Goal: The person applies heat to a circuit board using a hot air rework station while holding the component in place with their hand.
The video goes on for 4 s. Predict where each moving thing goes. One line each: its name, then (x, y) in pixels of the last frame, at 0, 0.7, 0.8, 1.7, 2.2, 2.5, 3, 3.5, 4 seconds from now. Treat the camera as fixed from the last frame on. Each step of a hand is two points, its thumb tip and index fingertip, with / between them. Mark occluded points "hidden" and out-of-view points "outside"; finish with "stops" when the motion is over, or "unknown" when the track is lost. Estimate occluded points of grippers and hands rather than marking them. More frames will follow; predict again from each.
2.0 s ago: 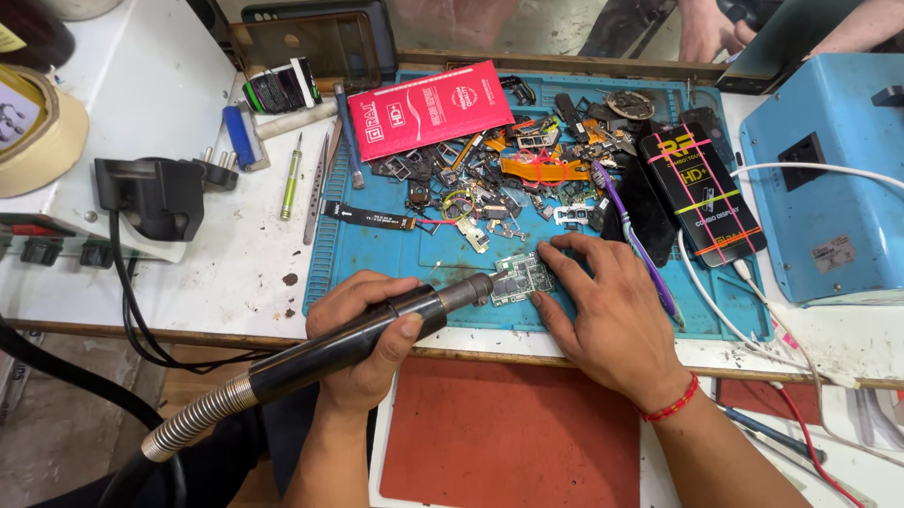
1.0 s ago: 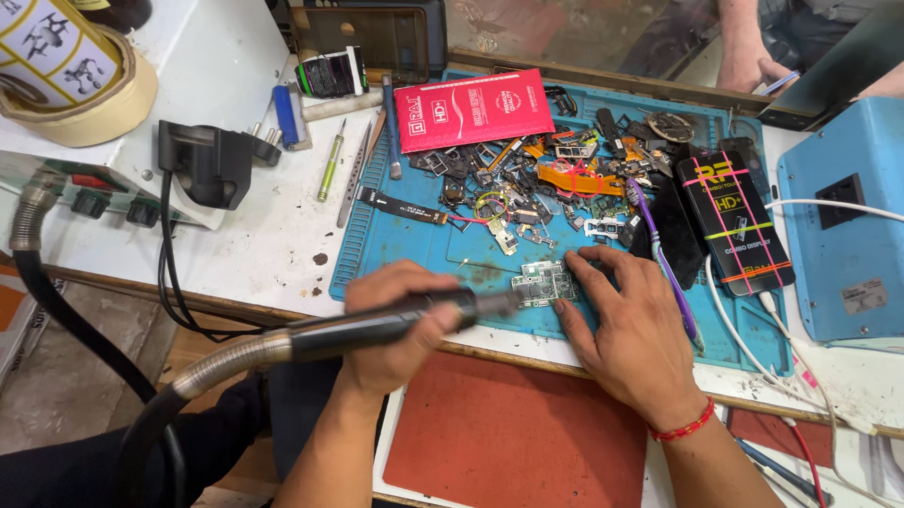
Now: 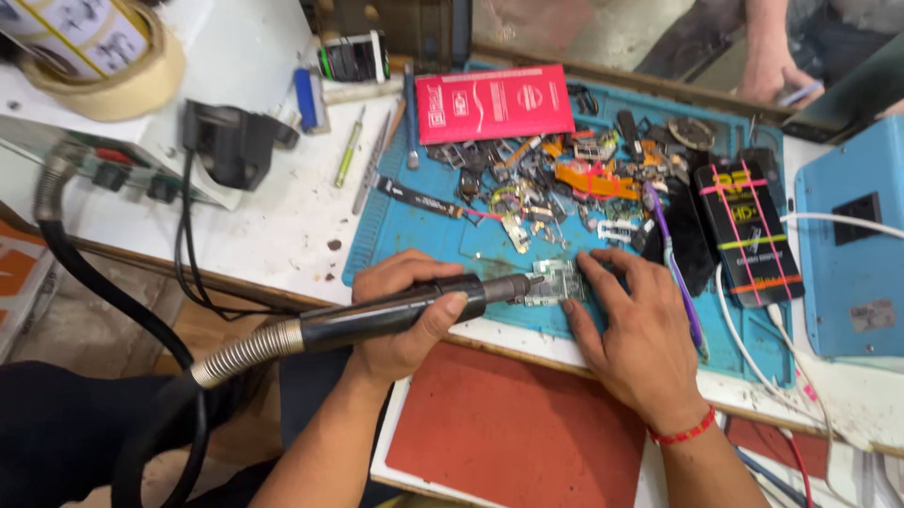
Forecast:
black hot air gun with hose: (393, 315) (406, 318) (396, 317) (411, 320) stops

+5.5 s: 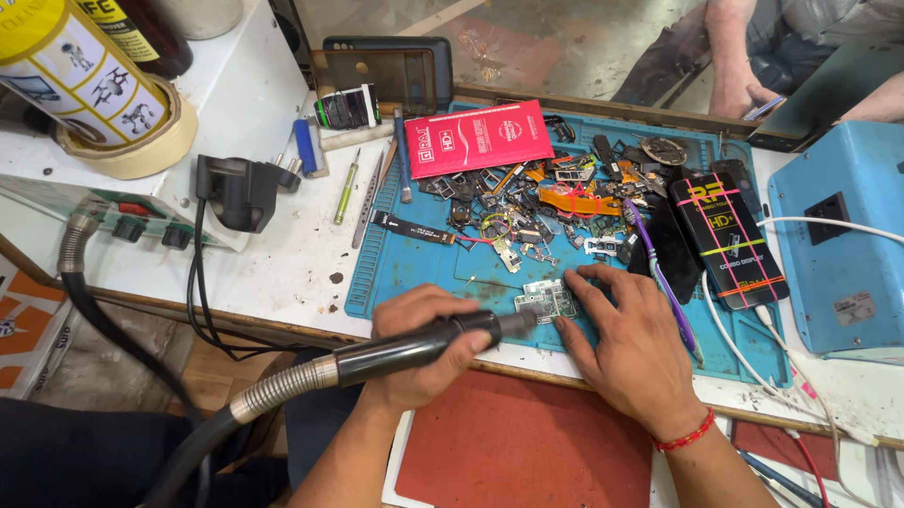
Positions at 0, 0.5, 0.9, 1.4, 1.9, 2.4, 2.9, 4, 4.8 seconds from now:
black hot air gun with hose: (420, 347) (410, 339) (419, 347) (431, 307) (421, 322) (404, 325) (411, 322) (419, 322) (397, 328)
left hand: (479, 327)/(465, 299) (474, 323)/(463, 297) (477, 324)/(466, 297) (487, 305)/(479, 284) (476, 311)/(470, 291) (461, 311)/(461, 292) (471, 309)/(464, 291) (476, 314)/(469, 292) (464, 313)/(456, 288)
right hand: (561, 323)/(572, 276) (561, 322)/(572, 275) (559, 321)/(571, 274) (558, 316)/(568, 268) (557, 316)/(567, 269) (557, 317)/(567, 270) (554, 319)/(566, 272) (554, 323)/(566, 279) outside

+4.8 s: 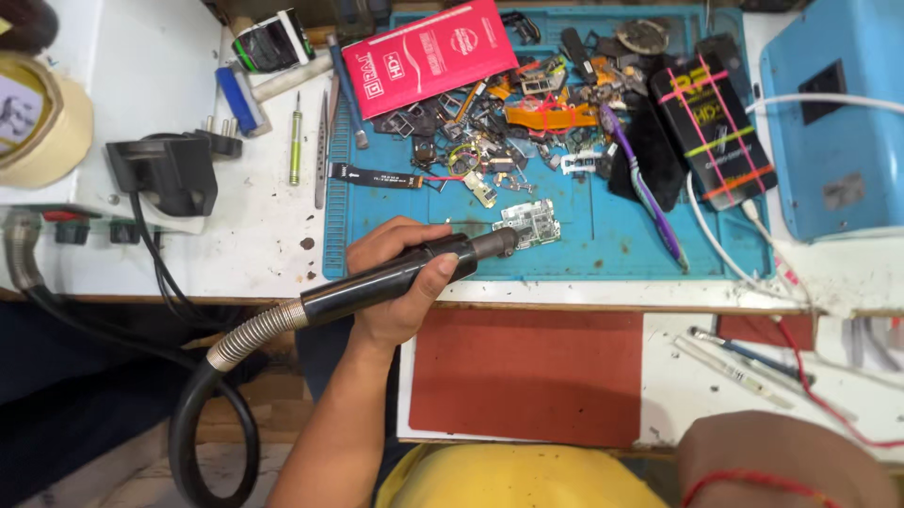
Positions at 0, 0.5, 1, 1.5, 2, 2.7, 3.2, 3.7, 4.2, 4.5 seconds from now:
black hot air gun with hose: (391, 279) (416, 285) (412, 276) (407, 276) (395, 272) (409, 265) (414, 268) (400, 264) (395, 265) (408, 265)
left hand: (459, 260)/(451, 234) (481, 267)/(470, 238) (472, 266)/(464, 238) (466, 255)/(455, 232) (463, 253)/(456, 233) (475, 255)/(465, 231) (472, 250)/(464, 231) (458, 239)/(456, 221) (455, 243)/(455, 224) (470, 256)/(462, 230)
right hand: outside/(573, 491) (553, 429)/(530, 379) (577, 344)/(585, 288) (546, 270)/(564, 207) (548, 265)/(564, 211) (553, 258)/(568, 201) (551, 261)/(568, 210) stops

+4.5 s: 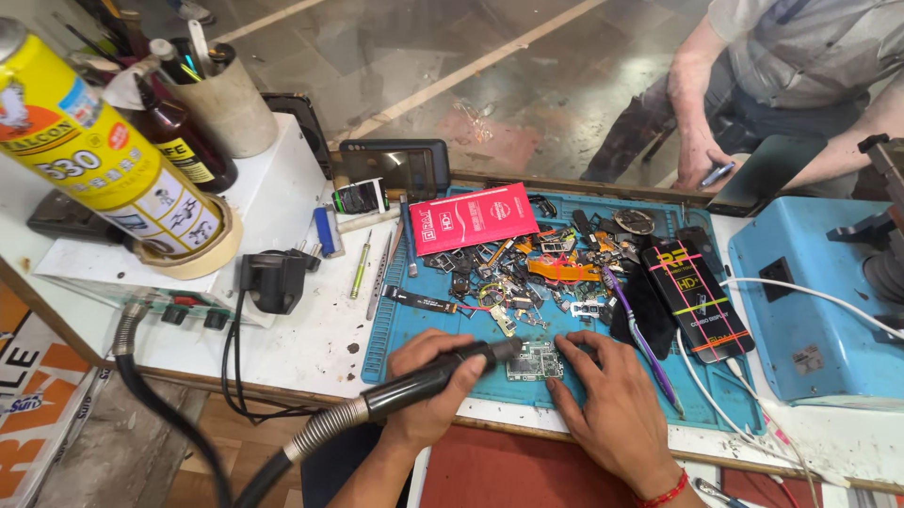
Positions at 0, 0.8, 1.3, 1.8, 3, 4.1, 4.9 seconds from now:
black hot air gun with hose: (431, 380) (427, 390) (429, 392) (426, 392) (417, 365) (412, 357) (396, 360)
left hand: (483, 373)/(476, 351) (480, 372)/(472, 354) (478, 375)/(472, 358) (469, 367)/(462, 351) (463, 351)/(465, 342) (460, 347)/(464, 339) (446, 342)/(456, 340)
right hand: (553, 384)/(562, 341) (557, 387)/(553, 342) (563, 387)/(546, 340) (548, 380)/(549, 336) (494, 452)/(505, 419) outside (564, 389)/(567, 346)

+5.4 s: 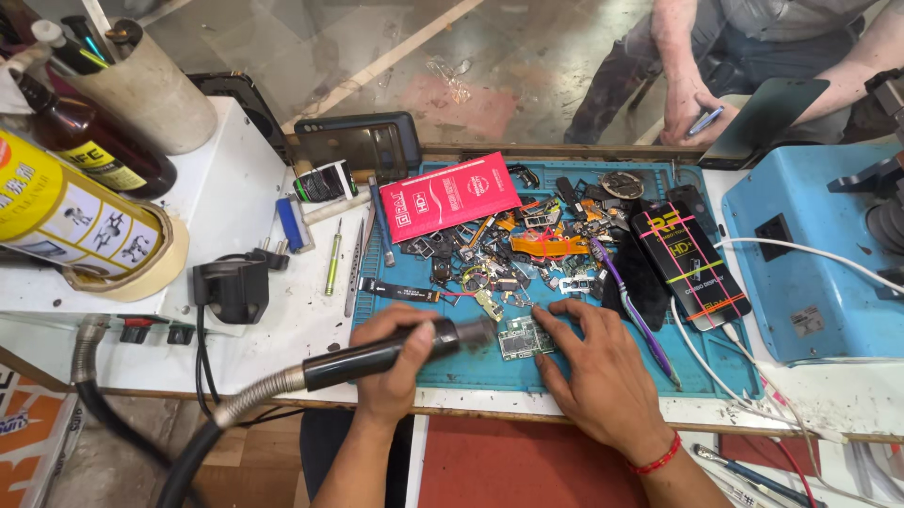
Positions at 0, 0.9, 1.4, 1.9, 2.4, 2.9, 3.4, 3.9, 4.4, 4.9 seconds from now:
black hot air gun with hose: (381, 356) (391, 363) (390, 359) (385, 364) (390, 361) (381, 364) (395, 366) stops

